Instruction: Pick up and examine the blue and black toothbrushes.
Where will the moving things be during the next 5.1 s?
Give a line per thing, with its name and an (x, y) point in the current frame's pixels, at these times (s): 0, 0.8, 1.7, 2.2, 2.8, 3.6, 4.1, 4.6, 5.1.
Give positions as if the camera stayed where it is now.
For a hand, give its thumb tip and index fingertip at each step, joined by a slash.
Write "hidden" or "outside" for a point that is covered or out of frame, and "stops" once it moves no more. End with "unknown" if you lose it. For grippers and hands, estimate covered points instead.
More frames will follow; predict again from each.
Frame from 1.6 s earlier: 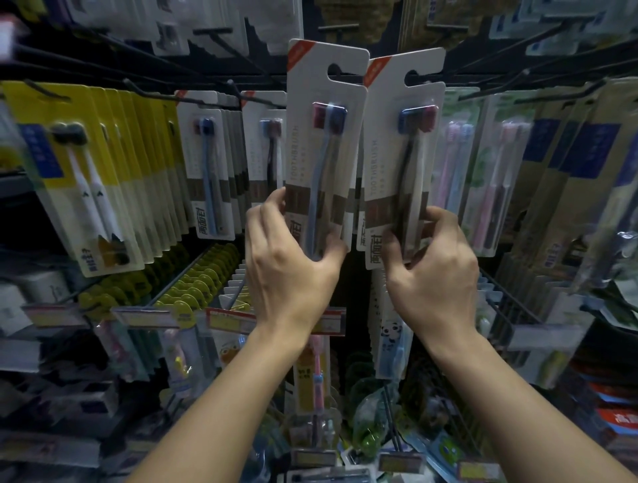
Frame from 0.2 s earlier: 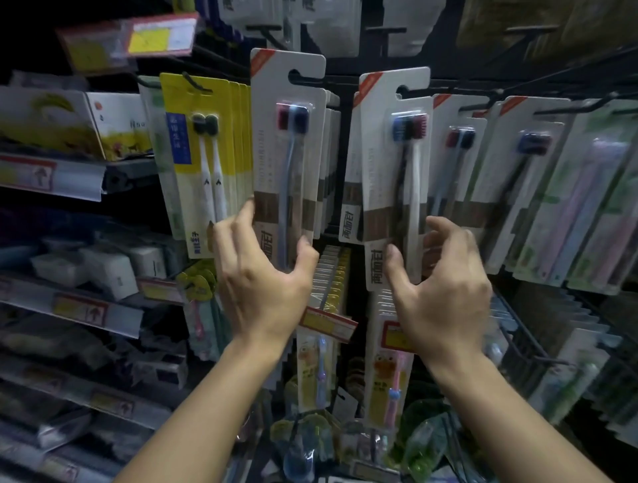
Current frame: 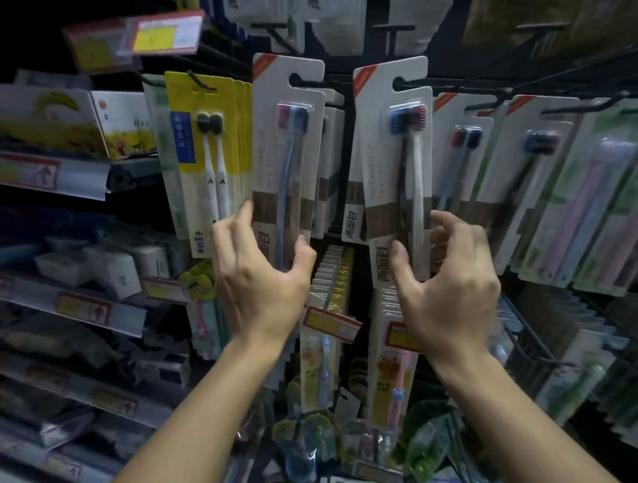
blue toothbrush pack, white card: (286, 167) (277, 165) (296, 167) (306, 161) (310, 158) (310, 163) stops
black toothbrush pack, white card: (396, 174) (393, 188) (377, 180) (371, 171) stops
left hand: (298, 232)/(246, 204) (296, 228)/(241, 201) (312, 220)/(268, 170) (318, 209)/(290, 157) (318, 206)/(295, 156) (315, 214)/(279, 164) (330, 222)/(298, 180) (410, 221)/(391, 189) (449, 193)/(426, 170)
right hand: (403, 241)/(438, 219) (403, 239)/(439, 220) (365, 230)/(412, 182) (356, 218)/(384, 172) (361, 220)/(380, 168) (354, 239)/(393, 176) (379, 237)/(408, 194) (439, 240)/(468, 213) (487, 209)/(502, 190)

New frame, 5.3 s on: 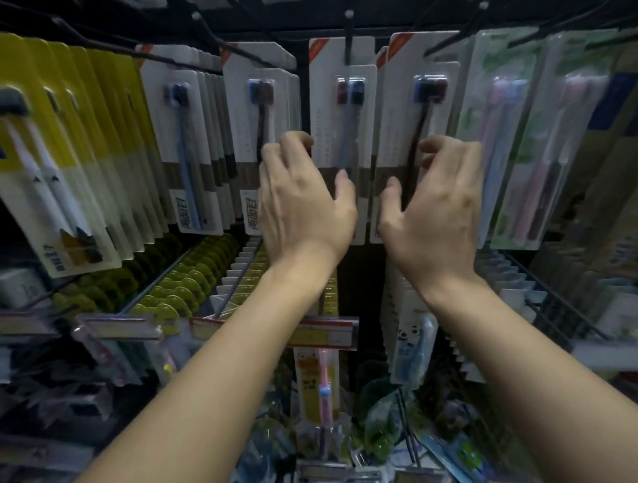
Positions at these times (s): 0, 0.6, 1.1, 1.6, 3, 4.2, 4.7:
second blue toothbrush pack, white card: (342, 141) (342, 141) (347, 141) (346, 143) (339, 138) (312, 120) (228, 128)
second black toothbrush pack, white card: (417, 137) (417, 137) (416, 140) (414, 142) (416, 143) (433, 129) (365, 120)
left hand: (339, 167)/(306, 144) (343, 200)/(298, 168) (367, 195)/(318, 173) (373, 199)/(321, 176) (358, 194)/(302, 165) (319, 216)/(263, 169) (247, 215)/(182, 163)
right hand: (398, 176)/(425, 151) (398, 207)/(446, 175) (392, 204)/(451, 169) (386, 202)/(441, 167) (401, 209)/(452, 164) (410, 223)/(463, 174) (374, 217)/(426, 148)

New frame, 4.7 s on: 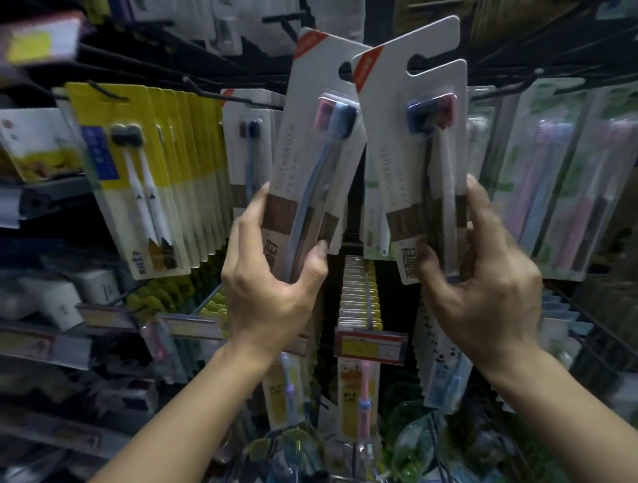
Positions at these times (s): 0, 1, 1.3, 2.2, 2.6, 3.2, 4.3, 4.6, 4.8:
second blue toothbrush pack, white card: (311, 164) (189, 175) (193, 178) (228, 173) (242, 170) stops
second black toothbrush pack, white card: (421, 157) (322, 173) (323, 179) (309, 178) (311, 173) (314, 169) stops
left hand: (317, 236)/(265, 190) (208, 232)/(149, 213) (212, 228)/(155, 208) (253, 219)/(220, 212) (258, 209)/(237, 203) (263, 206)/(232, 185) (260, 220)/(238, 198) (324, 213)/(320, 194) (375, 204)/(376, 188)
right hand: (426, 242)/(478, 185) (351, 238)/(384, 192) (347, 239)/(380, 194) (309, 228)/(344, 212) (304, 217)/(338, 202) (302, 217)/(340, 195) (343, 220)/(367, 211) (396, 222)/(413, 217) (426, 230)/(440, 221)

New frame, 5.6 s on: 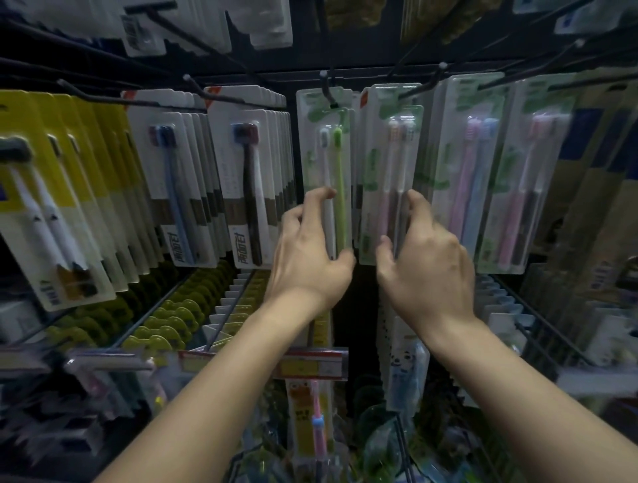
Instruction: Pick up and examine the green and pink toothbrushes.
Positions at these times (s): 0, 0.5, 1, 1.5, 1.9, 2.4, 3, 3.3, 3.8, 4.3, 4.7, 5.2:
green and white toothbrush pack: (327, 174) (334, 183) (321, 188) (340, 189) (333, 184) (320, 187) (307, 178) (290, 174) (282, 172) (304, 168) (322, 160) (428, 168)
pink and gray toothbrush pack: (391, 174) (390, 178) (390, 181) (391, 181) (390, 180) (393, 185) (402, 181) (404, 182) (410, 186) (426, 184) (462, 174) (543, 188)
left hand: (350, 246)/(336, 191) (338, 221)/(307, 196) (299, 222)/(301, 208) (326, 225)/(331, 224) (333, 228)/(331, 220) (311, 205)/(304, 192) (313, 220)/(272, 199) (297, 225)/(250, 200) (287, 232)/(232, 201) (308, 239)/(249, 198) (329, 237)/(266, 190) (414, 241)/(362, 185)
right hand: (386, 233)/(414, 186) (383, 219)/(403, 201) (391, 211)/(399, 211) (392, 223)/(409, 214) (390, 226)/(399, 222) (385, 231)/(421, 206) (391, 243)/(432, 210) (398, 247)/(437, 209) (418, 252)/(456, 211) (446, 255)/(481, 208) (476, 249)/(519, 206) (546, 261)/(593, 224)

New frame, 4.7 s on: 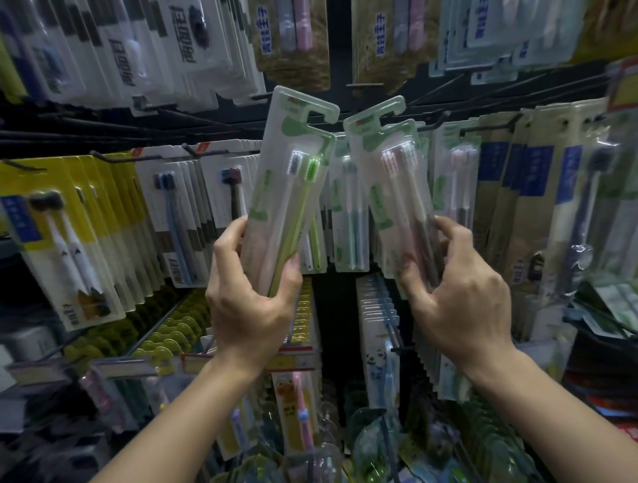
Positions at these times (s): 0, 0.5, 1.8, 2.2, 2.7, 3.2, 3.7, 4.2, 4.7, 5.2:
green and white toothbrush pack: (286, 196) (368, 197) (393, 203) (406, 202) (404, 201) (410, 198) stops
pink and gray toothbrush pack: (396, 199) (460, 206) (485, 211) (480, 212) (466, 205) (458, 199) stops
left hand: (293, 252)/(244, 221) (357, 252)/(316, 213) (405, 238)/(358, 215) (419, 234)/(376, 213) (415, 234)/(368, 213) (423, 238)/(397, 193) (420, 245)/(402, 199) (417, 249)/(400, 204) (396, 252)/(373, 214) (328, 232)/(316, 215)
right hand: (407, 255)/(436, 221) (462, 262)/(493, 231) (478, 254)/(507, 234) (470, 252)/(501, 233) (456, 248)/(490, 202) (450, 244)/(482, 201) (454, 242)/(485, 199) (449, 245)/(482, 200) (445, 247)/(467, 211) (367, 231)/(375, 209)

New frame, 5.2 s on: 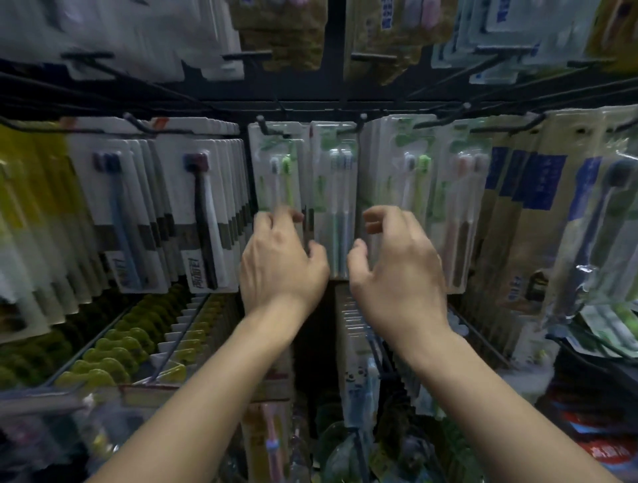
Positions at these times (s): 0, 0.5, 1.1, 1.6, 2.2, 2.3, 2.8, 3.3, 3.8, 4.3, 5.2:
second green and white toothbrush pack: (278, 189) (278, 189) (281, 199) (283, 204) (275, 207) (272, 207) (258, 206) (244, 211) (221, 210) (247, 199) (385, 204)
teal and blue toothbrush pack: (335, 199) (335, 199) (335, 199) (333, 199) (328, 202) (326, 204) (325, 207) (323, 214) (324, 213) (355, 200) (472, 214)
left hand: (311, 236)/(297, 215) (293, 235)/(248, 185) (301, 232)/(264, 204) (297, 230)/(276, 219) (299, 236)/(259, 208) (296, 239)/(257, 207) (281, 253)/(252, 216) (267, 264)/(226, 226) (240, 276)/(180, 227) (254, 282)/(188, 226) (381, 287)/(341, 222)
right hand: (358, 238)/(367, 213) (321, 242)/(357, 194) (322, 245)/(366, 199) (318, 242)/(346, 224) (310, 243)/(341, 228) (313, 245)/(342, 226) (313, 256)/(350, 227) (317, 270)/(348, 234) (311, 278)/(348, 243) (319, 271)/(364, 241) (440, 283)/(480, 254)

